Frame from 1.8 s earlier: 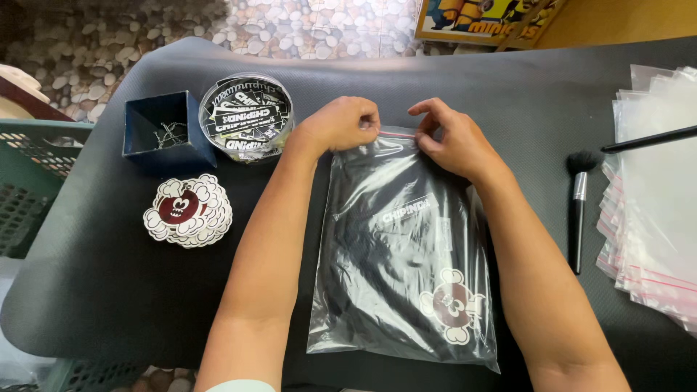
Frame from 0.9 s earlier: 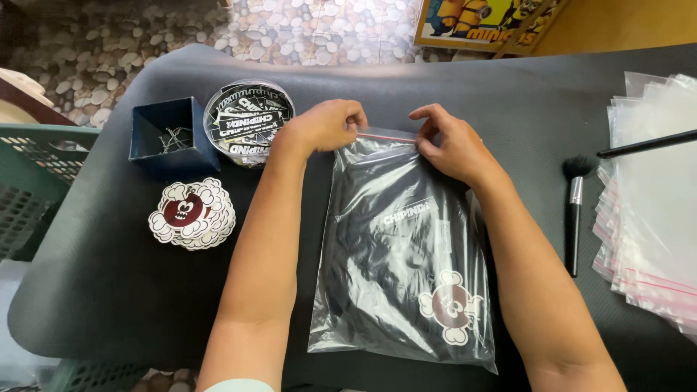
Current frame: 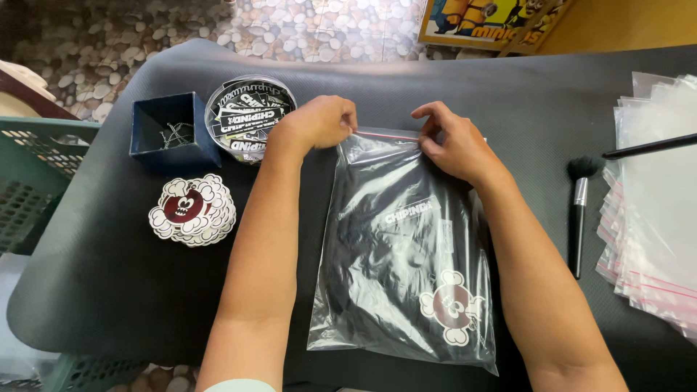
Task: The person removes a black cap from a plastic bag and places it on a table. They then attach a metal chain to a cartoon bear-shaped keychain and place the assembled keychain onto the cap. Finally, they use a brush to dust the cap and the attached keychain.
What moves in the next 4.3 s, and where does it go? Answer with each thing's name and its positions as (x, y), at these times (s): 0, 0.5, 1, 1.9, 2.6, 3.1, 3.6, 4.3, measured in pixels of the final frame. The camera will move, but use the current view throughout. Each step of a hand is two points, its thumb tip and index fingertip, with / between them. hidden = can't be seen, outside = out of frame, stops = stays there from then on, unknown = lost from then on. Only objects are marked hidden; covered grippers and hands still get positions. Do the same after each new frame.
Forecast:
clear zip bag containing a black pouch and cartoon tag: (401, 248) (401, 246) (401, 245) (401, 248) (403, 246) (400, 239) (400, 234) (397, 227)
black makeup brush with silver band: (579, 215) (579, 215) (579, 215) (579, 215) (579, 215) (579, 215) (574, 215) (478, 207)
left hand: (348, 130)/(350, 133) (346, 130)/(342, 131) (395, 133)/(386, 132) (387, 136)/(377, 137) (384, 134)/(382, 137) (373, 129)/(376, 128) (418, 139)/(418, 129) (347, 296)/(322, 237)
right hand: (427, 144)/(417, 118) (431, 131)/(423, 106) (432, 135)/(428, 117) (432, 138)/(422, 121) (429, 139)/(423, 121) (452, 108)/(448, 94) (559, 231)/(578, 216) (502, 243)/(498, 223)

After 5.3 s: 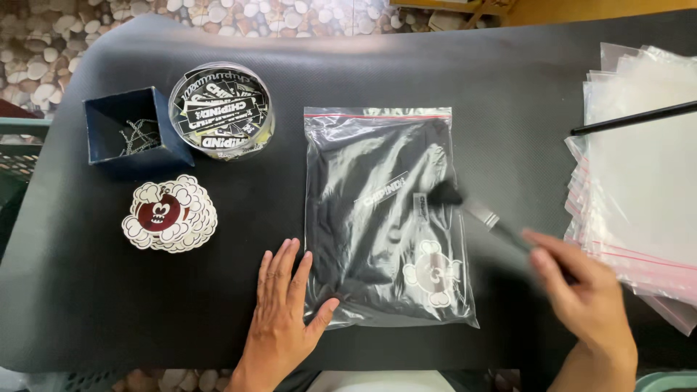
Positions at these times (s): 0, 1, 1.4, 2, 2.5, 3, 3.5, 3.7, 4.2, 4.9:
clear zip bag containing a black pouch and cartoon tag: (382, 213) (383, 215) (384, 215) (384, 213) (439, 211) (381, 218) stops
black makeup brush with silver band: (501, 229) (425, 274) (546, 211) (557, 218) (557, 218) (557, 218) (534, 205) (475, 183) (420, 185) (500, 163)
left hand: (337, 300)/(311, 254) (340, 301)/(318, 258) (363, 317)/(342, 264) (376, 326)/(363, 273) (422, 322)/(401, 272) (421, 348)/(443, 337) (323, 287)/(299, 255) (320, 289)/(289, 253) (299, 285)/(291, 259) (303, 285)/(295, 261)
right hand: (538, 256)/(529, 239) (456, 298)/(442, 277) (541, 244)/(550, 213) (449, 221)/(456, 197) (455, 216)/(487, 148) (465, 213)/(476, 179) (533, 221)/(543, 204) (480, 209)/(481, 183) (447, 200)/(442, 186) (496, 183)/(508, 167)

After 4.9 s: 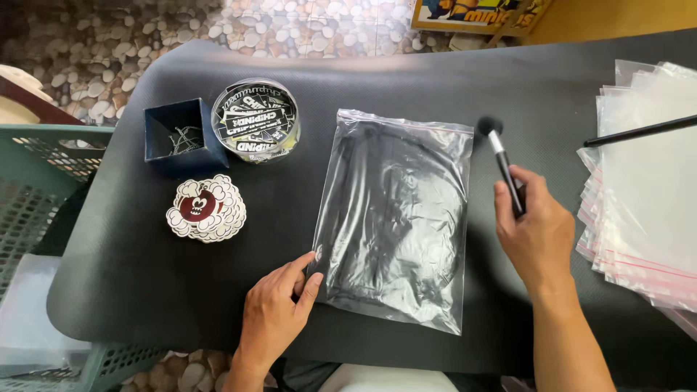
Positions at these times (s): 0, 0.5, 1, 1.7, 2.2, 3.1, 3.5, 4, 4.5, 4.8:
clear zip bag containing a black pouch and cartoon tag: (394, 216) (392, 216) (395, 215) (394, 214) (395, 212) (397, 212) (395, 214) (394, 215) (436, 212) (376, 206)
black makeup brush with silver band: (504, 168) (449, 204) (443, 278) (459, 175) (492, 166) (468, 253) (547, 198) stops
left hand: (317, 277)/(312, 256) (318, 278)/(309, 254) (326, 286)/(320, 260) (341, 293)/(330, 256) (357, 302)/(344, 260) (363, 313)/(343, 255) (364, 308)/(355, 257) (373, 309)/(354, 252) (395, 307)/(389, 260) (375, 269)/(402, 277)
right hand: (502, 188)/(514, 174) (470, 232)/(462, 209) (475, 246)/(461, 250) (474, 201)/(477, 182) (503, 190)/(506, 174) (513, 231)/(495, 238) (535, 229)/(540, 211) (460, 224)/(482, 196) (460, 196)/(483, 145) (400, 224)/(397, 189)

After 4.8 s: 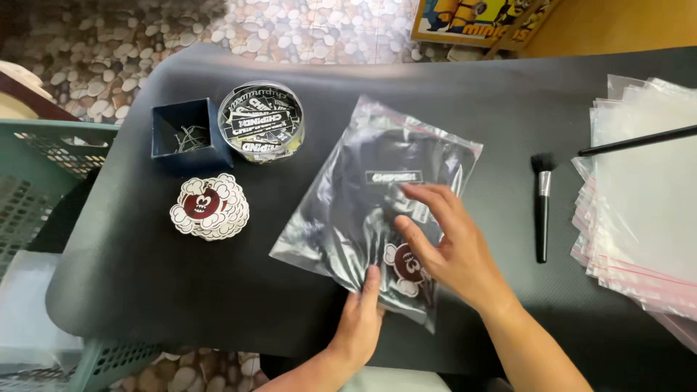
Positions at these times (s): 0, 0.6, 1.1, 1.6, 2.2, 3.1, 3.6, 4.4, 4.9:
clear zip bag containing a black pouch and cartoon tag: (376, 207) (389, 209) (390, 212) (407, 229) (653, 321) outside outside hidden hidden
left hand: (374, 268)/(401, 277) (335, 229)/(308, 202) (335, 194)/(330, 195) (356, 194)/(353, 177) (584, 258)/(587, 229) outside outside (424, 301)/(423, 283) (326, 239)/(310, 213)
right hand: (401, 222)/(399, 189) (447, 224)/(463, 203) (453, 224)/(454, 211) (462, 238)/(473, 215) outside outside outside unknown

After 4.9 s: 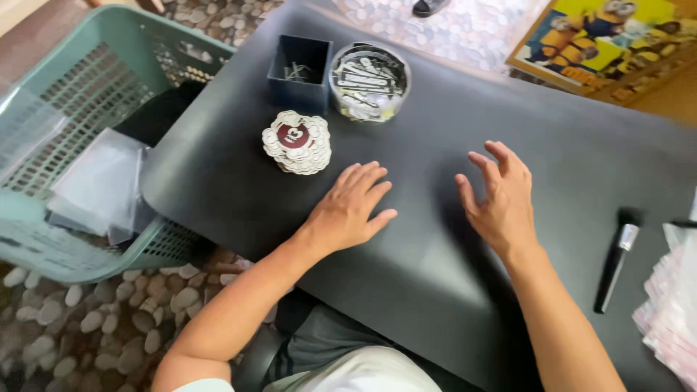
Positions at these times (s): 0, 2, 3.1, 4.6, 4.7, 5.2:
black fabric pouch with white label: (163, 114) (208, 135) (206, 138) (81, 144) (113, 157) (314, 185)
left hand: (393, 214)/(388, 184) (233, 146)/(214, 137) (230, 139)/(228, 140) outside outside (252, 65)/(232, 68)

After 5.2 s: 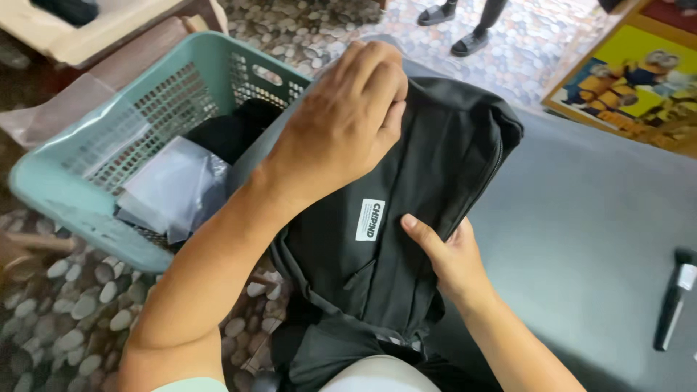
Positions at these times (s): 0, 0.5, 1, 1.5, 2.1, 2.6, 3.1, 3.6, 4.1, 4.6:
black fabric pouch with white label: (397, 207) (529, 218) (517, 223) (547, 219) (549, 215) (547, 214) (552, 215) (559, 216) stops
left hand: (397, 100)/(390, 102) (561, 147)/(571, 130) (490, 165)/(499, 151) (536, 174)/(539, 162) (499, 169)/(509, 156) (500, 163)/(481, 154) (505, 177)/(486, 153) (469, 235)/(443, 221) (456, 212)/(448, 217) (456, 208)/(459, 207)
right hand: (407, 218)/(408, 201) (569, 207)/(548, 200) (563, 228)/(560, 233) (537, 265)/(555, 250) (546, 262)/(567, 236) (618, 271)/(647, 257) (623, 274)/(646, 260) (623, 279)/(639, 261) (621, 279)/(636, 262) (620, 274)/(642, 262)

